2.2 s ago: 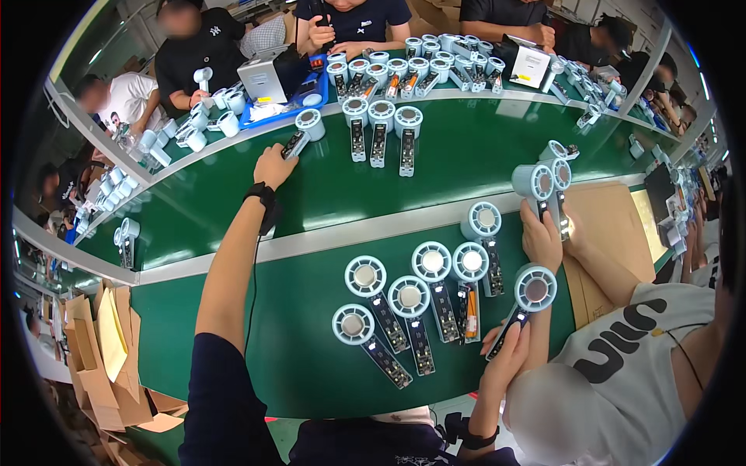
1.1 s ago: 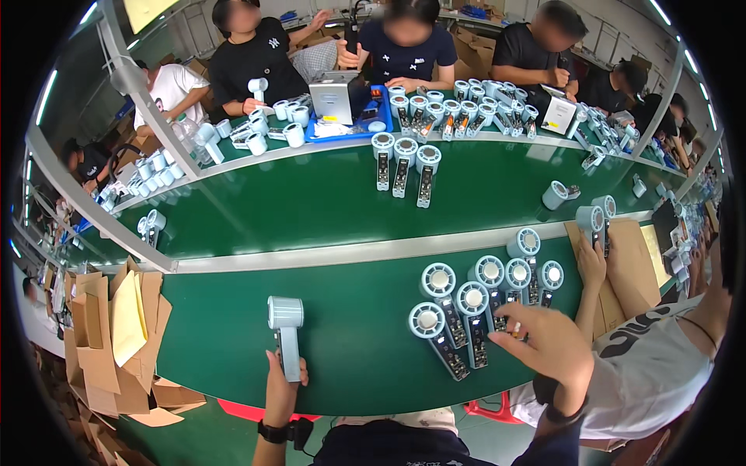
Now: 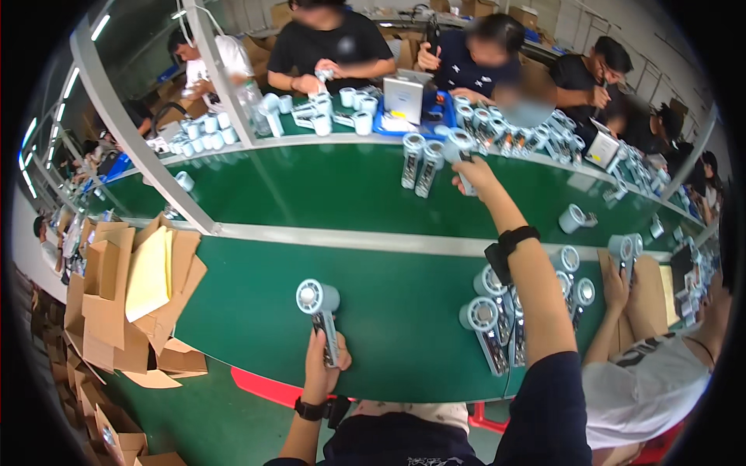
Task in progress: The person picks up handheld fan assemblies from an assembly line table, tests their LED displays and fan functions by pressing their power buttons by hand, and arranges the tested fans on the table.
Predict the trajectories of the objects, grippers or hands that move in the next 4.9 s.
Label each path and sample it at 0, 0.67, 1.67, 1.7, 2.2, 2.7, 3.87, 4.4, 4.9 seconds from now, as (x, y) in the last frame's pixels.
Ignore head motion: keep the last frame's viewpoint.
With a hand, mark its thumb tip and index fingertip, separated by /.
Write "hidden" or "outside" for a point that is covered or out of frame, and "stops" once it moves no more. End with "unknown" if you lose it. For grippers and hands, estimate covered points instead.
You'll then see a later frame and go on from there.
light blue handheld fan: (322, 315) (376, 336) (391, 336) (392, 336) (393, 335) (390, 336) (390, 339) (388, 344) (393, 355)
light blue handheld fan: (462, 157) (421, 342) (417, 333) (417, 334) (425, 335) (423, 336) (424, 337) (422, 340) (431, 344)
left hand: (319, 328)/(333, 314) (374, 353)/(383, 334) (394, 356)/(390, 334) (394, 356)/(391, 333) (391, 354)/(392, 335) (392, 356)/(392, 334) (392, 357)/(391, 334) (390, 356)/(399, 348) (399, 365)/(406, 354)
right hand: (453, 163)/(457, 166) (435, 363)/(419, 354) (428, 356)/(421, 335) (427, 355)/(421, 334) (431, 358)/(423, 337) (428, 357)/(422, 338) (430, 357)/(421, 342) (425, 355)/(417, 346) (431, 359)/(427, 345)

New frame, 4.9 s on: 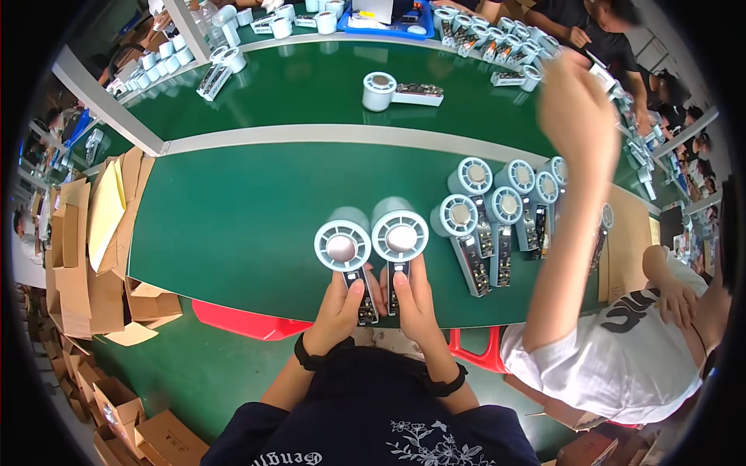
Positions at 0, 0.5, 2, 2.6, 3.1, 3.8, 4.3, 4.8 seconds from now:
light blue handheld fan: (350, 263) (359, 264) (403, 254) stops
light blue handheld fan: (399, 254) (407, 254) (432, 231) stops
light blue handheld fan: hidden hidden (579, 133) (552, 126) (520, 58) (232, 301) (221, 301) (207, 307)
light blue handheld fan: hidden hidden hidden hidden hidden hidden (338, 177) (285, 165)
left hand: (358, 278)/(369, 264) (369, 281)/(379, 265) (389, 285)/(394, 287) (372, 277)/(383, 284) (359, 274)/(365, 265) (276, 307)/(261, 290) (256, 297)/(255, 281) (245, 312)/(249, 278)
right hand: (398, 271)/(394, 254) (406, 271)/(404, 251) (525, 214)/(521, 196) (542, 120)/(557, 114) (528, 36)/(505, 53) (237, 315)/(256, 309) (351, 182)/(366, 161) (301, 189)/(330, 182)

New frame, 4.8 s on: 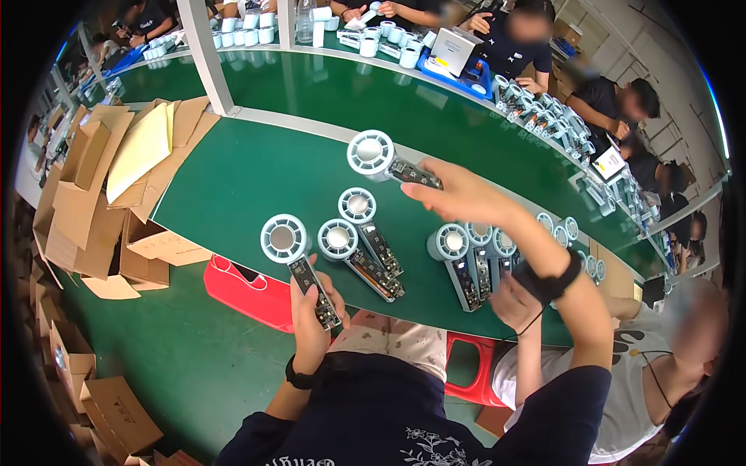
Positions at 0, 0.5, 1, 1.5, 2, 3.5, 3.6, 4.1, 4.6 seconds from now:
light blue handheld fan: (297, 263) (367, 253) (440, 262) (449, 264) (450, 268) (444, 272) (446, 274) (444, 276) (428, 268)
light blue handheld fan: (392, 165) (441, 254) (460, 270) (463, 272) (462, 273) (468, 278) (471, 282) (497, 297) (527, 291)
left hand: (309, 284)/(314, 256) (366, 285)/(366, 246) (418, 292)/(420, 264) (425, 292)/(424, 265) (429, 295)/(430, 282) (428, 295)/(430, 285) (429, 296)/(432, 286) (429, 296)/(433, 277) (416, 281)/(423, 267)
right hand: (407, 188)/(420, 191) (449, 281)/(425, 281) (463, 298)/(445, 285) (461, 300)/(449, 281) (457, 300)/(449, 282) (460, 304)/(455, 282) (463, 304)/(458, 284) (477, 316)/(482, 300) (509, 306)/(523, 290)

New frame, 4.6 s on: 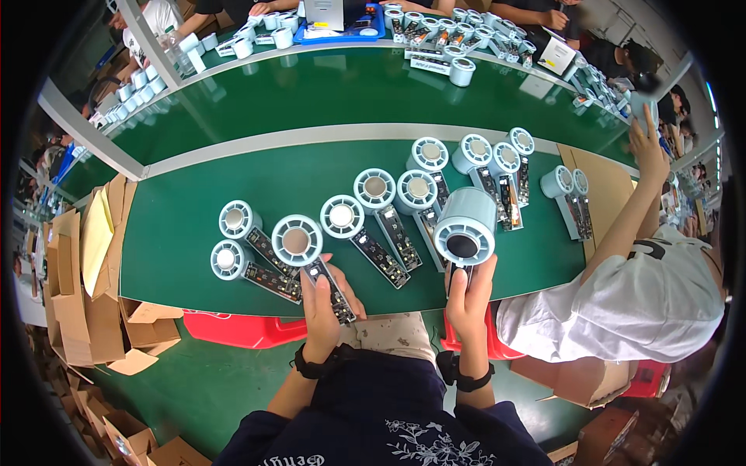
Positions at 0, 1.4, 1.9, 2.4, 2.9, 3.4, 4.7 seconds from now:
light blue handheld fan: (310, 263) (346, 224) stops
light blue handheld fan: (463, 248) (530, 230) (536, 207) stops
light blue handheld fan with orange battery: (251, 271) (251, 271) (251, 271) (250, 269) (237, 267) (244, 245) (261, 248)
light blue handheld fan: (253, 235) (253, 235) (253, 235) (254, 235) (266, 238) (295, 243) (309, 257)
left hand: (321, 276)/(331, 256) (356, 235)/(357, 255) (301, 313)/(302, 305) (279, 290)/(266, 274) (265, 285)/(241, 282) (252, 269)/(265, 257) (283, 276)/(266, 249)
right hand: (455, 269)/(472, 243) (536, 245)/(524, 250) (533, 212)/(545, 205) (283, 266)/(287, 243) (271, 263)/(286, 242) (290, 265)/(286, 254) (320, 283)/(307, 259)

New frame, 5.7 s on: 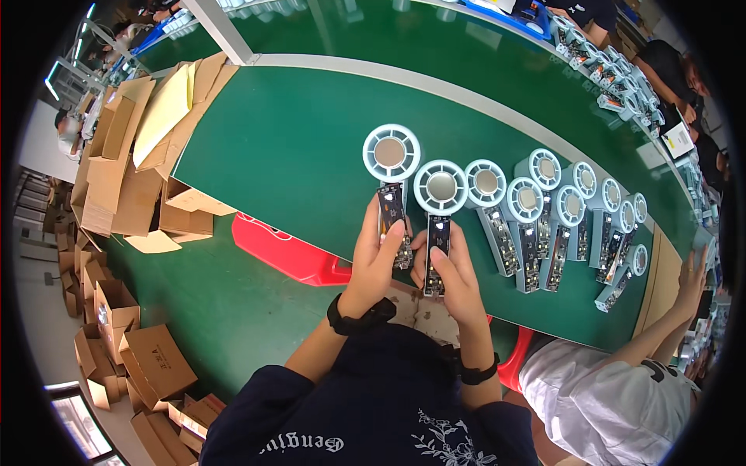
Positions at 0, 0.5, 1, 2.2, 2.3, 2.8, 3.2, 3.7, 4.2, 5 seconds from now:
light blue handheld fan with orange battery: (392, 186) (389, 182) (386, 182) (388, 185) (388, 185) (388, 189) (392, 190) (385, 190) (572, 251) (598, 245)
light blue handheld fan: (439, 218) (435, 219) (431, 221) (437, 232) (436, 232) (504, 260) (580, 277) (593, 289) (604, 287) (610, 263)
left hand: (399, 226)/(391, 190) (400, 219)/(393, 187) (396, 220)/(390, 188) (387, 210)/(396, 195) (386, 210)/(395, 195) (386, 215)/(392, 201) (390, 213)/(392, 197) (386, 218)/(386, 198) (563, 272)/(556, 260) (496, 113)/(498, 114)
right hand: (432, 250)/(428, 223) (434, 248)/(424, 226) (429, 253)/(424, 224) (436, 246)/(423, 231) (435, 247)/(422, 231) (496, 277)/(481, 252) (573, 288)/(562, 262) (587, 296)/(580, 274) (600, 294)/(587, 279) (596, 272)/(595, 263)

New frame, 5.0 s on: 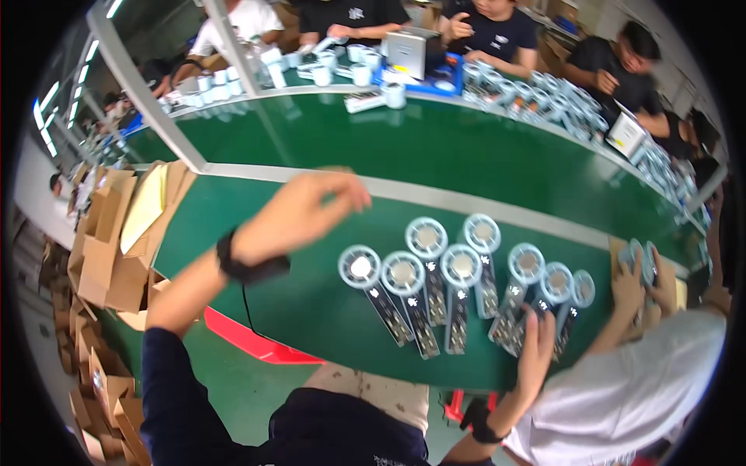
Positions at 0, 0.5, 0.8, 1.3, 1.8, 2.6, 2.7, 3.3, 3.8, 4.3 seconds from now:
light blue handheld fan: (379, 99) (379, 99) (417, 75) (325, 105) (221, 270) (283, 255) (292, 254) (301, 256) stops
left hand: (356, 201)/(364, 200) (342, 100)/(342, 72) (341, 109)/(337, 97) (268, 147)/(272, 129) (249, 274)/(255, 278) (278, 280)/(287, 262) (277, 282)/(288, 261) (271, 292)/(284, 264) stops
right hand: (535, 318)/(537, 307) (533, 332)/(539, 330) (533, 335)/(539, 329) (544, 331)/(542, 328) (329, 386)/(320, 376) (290, 298)/(299, 269) (293, 300)/(300, 271) (299, 295)/(303, 275) stops

